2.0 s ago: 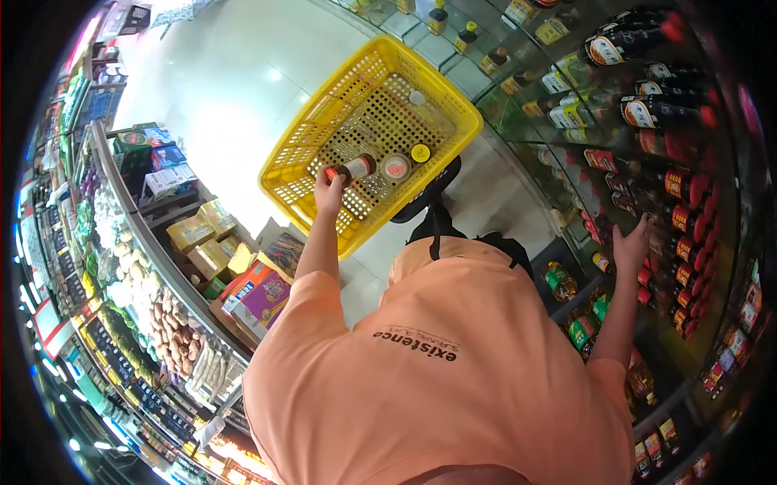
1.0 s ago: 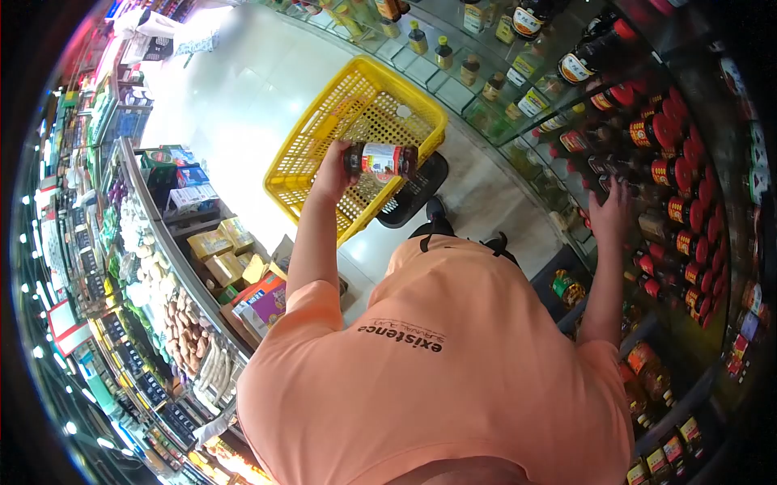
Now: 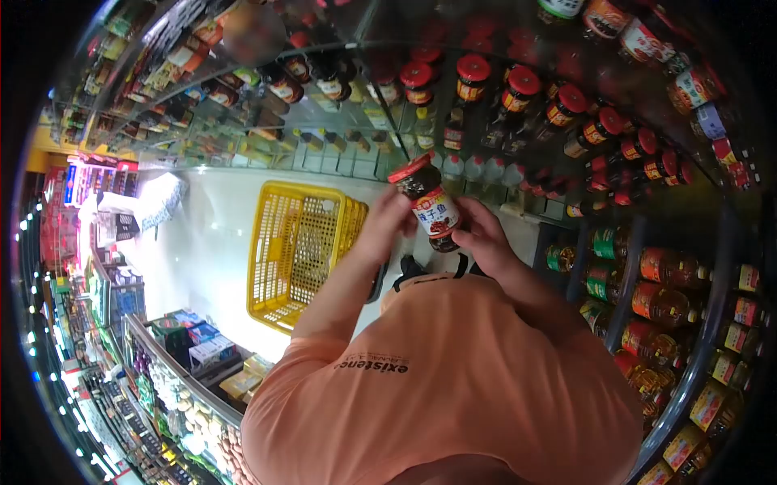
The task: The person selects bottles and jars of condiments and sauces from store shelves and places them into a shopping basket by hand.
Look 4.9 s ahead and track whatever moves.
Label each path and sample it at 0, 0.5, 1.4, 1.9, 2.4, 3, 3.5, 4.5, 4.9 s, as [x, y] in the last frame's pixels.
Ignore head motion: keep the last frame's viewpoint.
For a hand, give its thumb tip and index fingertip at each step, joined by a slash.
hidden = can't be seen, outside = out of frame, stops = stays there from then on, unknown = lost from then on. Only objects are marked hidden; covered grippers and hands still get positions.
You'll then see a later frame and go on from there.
red-lidded dark sauce jar with white label: [429, 204] [463, 62] outside outside stops
yellow-lidded chili sauce jar: [341, 243] [341, 243] [341, 243] [341, 243] [341, 243] [340, 242] [348, 238] [339, 227] [443, 206]
left hand: [401, 197]/[419, 185] [525, 106]/[468, 37] outside [454, 63]/[425, 60] [314, 260]/[299, 258] [329, 251]/[324, 233] [338, 242]/[342, 232] [301, 210]/[313, 194] [428, 170]/[437, 153]
right hand: [453, 235]/[446, 199] [529, 235]/[539, 194] [557, 250]/[555, 241] [529, 251]/[527, 243] [477, 177]/[479, 158] [456, 169]/[463, 141] [436, 244]/[439, 227] [329, 230]/[335, 195] [441, 236]/[454, 174]

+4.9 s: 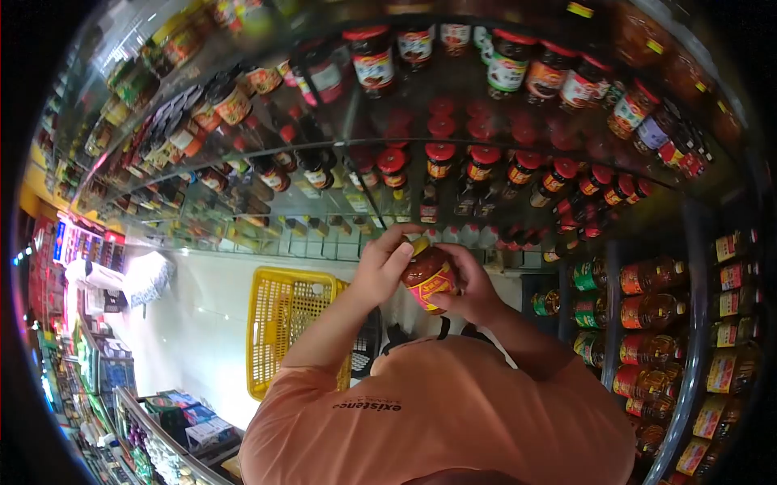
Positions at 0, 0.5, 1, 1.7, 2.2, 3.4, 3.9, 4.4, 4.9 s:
yellow-lidded chili sauce jar: [429, 276] [558, 183] outside outside hidden hidden hidden hidden hidden
round clear-lidded jar of orange pickles: hidden hidden hidden hidden hidden [328, 337] [313, 336] [286, 309] [401, 288]
left hand: [414, 249]/[419, 233] [585, 213]/[572, 134] outside outside [362, 230]/[357, 233] [335, 332]/[316, 334] [313, 334]/[305, 337] [259, 310]/[274, 300] [380, 265]/[387, 259]
right hand: [431, 301]/[435, 248] [559, 278]/[601, 225] [573, 286]/[581, 258] [561, 292]/[564, 269] [524, 278]/[527, 256] [437, 236]/[447, 208] [435, 238]/[449, 208] [437, 242]/[447, 208] [414, 313]/[412, 266]

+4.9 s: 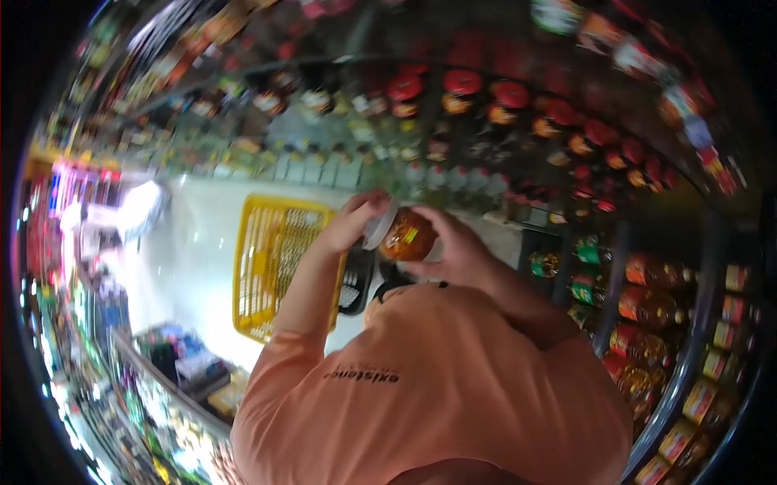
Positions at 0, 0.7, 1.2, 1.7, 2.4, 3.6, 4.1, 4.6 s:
left hand: [380, 204]/[389, 197] [513, 222]/[509, 221] [412, 289]/[411, 290] [405, 322]/[403, 323] [381, 305]/[383, 303] [320, 251]/[320, 252] [321, 251]/[319, 251] [334, 256]/[327, 252]

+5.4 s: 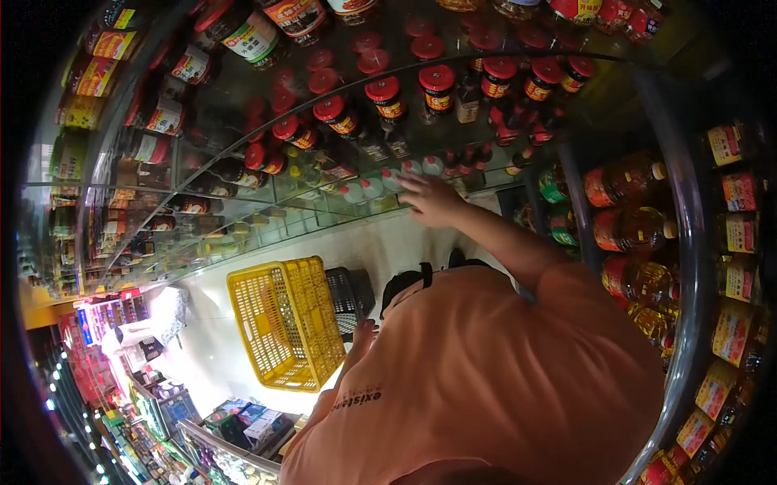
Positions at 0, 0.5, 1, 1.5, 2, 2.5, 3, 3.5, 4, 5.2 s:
dark soy sauce bottle with red label: hidden hidden [514, 126] [437, 211] [373, 236] [294, 269] [229, 321] [251, 347] [301, 350] [302, 356]
left hand: [373, 321]/[375, 320] [369, 334]/[371, 333] [372, 331]/[373, 329] [391, 270]/[376, 251] [378, 289]/[355, 259] [314, 312]/[296, 296] [229, 325]/[220, 313] [247, 348]/[244, 352] [296, 355]/[295, 357] [288, 347]/[289, 350]
right hand: [416, 211]/[411, 200] [511, 116]/[520, 110] [508, 133]/[517, 124] [453, 182]/[457, 172] [383, 178]/[386, 173] [291, 237]/[289, 220] [241, 322]/[221, 302] [273, 303]/[272, 294] [357, 274]/[364, 267] [430, 275]/[435, 271]

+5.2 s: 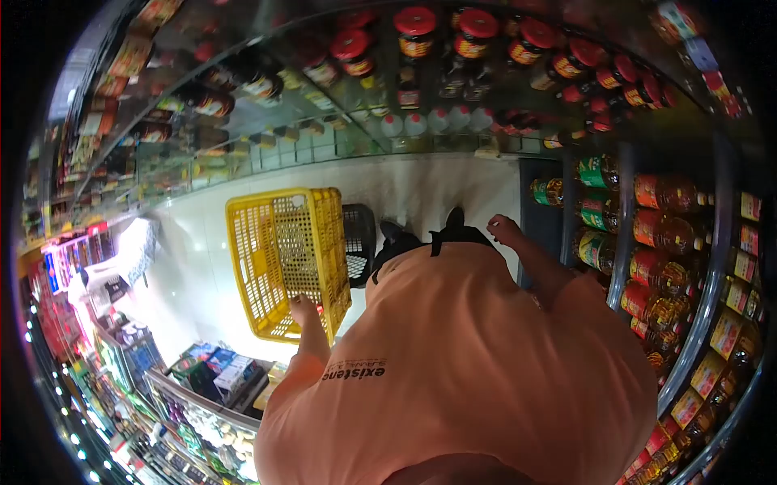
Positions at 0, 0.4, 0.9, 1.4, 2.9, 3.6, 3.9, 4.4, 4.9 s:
clear white vinegar jug with red cap: hidden hidden hidden hidden [503, 191] [341, 237] [272, 262] [267, 280] [312, 279]
left hand: [303, 293]/[301, 297] [358, 264]/[356, 266] [366, 247]/[366, 252] [360, 249]/[356, 250] [492, 238]/[473, 191] [343, 262]/[324, 230] [270, 270]/[261, 256] [273, 286]/[270, 281] [317, 287]/[315, 281]
right hand: [487, 228]/[489, 225] [503, 205]/[504, 204] [491, 160]/[497, 150] [477, 125]/[487, 117] [541, 166]/[533, 170] [351, 225]/[356, 225] [284, 262]/[292, 254] [307, 239]/[306, 229] [427, 209]/[430, 202]

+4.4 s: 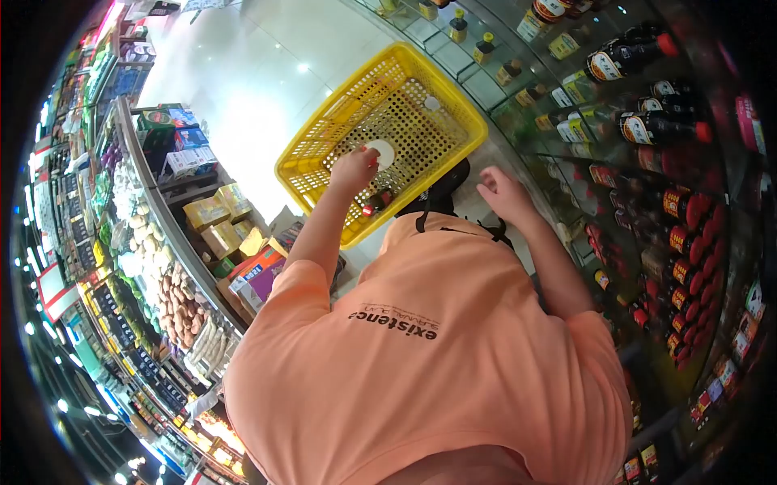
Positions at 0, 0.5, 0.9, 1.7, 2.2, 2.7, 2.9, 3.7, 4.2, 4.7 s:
clear white vinegar jug with red cap: [378, 155] [395, 186] [399, 184] hidden hidden hidden hidden hidden hidden hidden
dark bottle with red label and cap: hidden hidden hidden hidden hidden hidden hidden [621, 277] [599, 281] [588, 321]
left hand: [377, 167]/[377, 158] [392, 197]/[393, 188] [396, 197]/[394, 192] [470, 244]/[466, 241] [462, 228]/[459, 226] unknown
right hand: [480, 188]/[484, 176] [536, 249]/[540, 245] [548, 281]/[548, 282] [544, 312]/[543, 312] [575, 295]/[573, 293] [596, 268]/[600, 276] [610, 274]/[609, 280] [628, 275]/[628, 276] [600, 289]/[600, 288] [594, 334]/[594, 332]

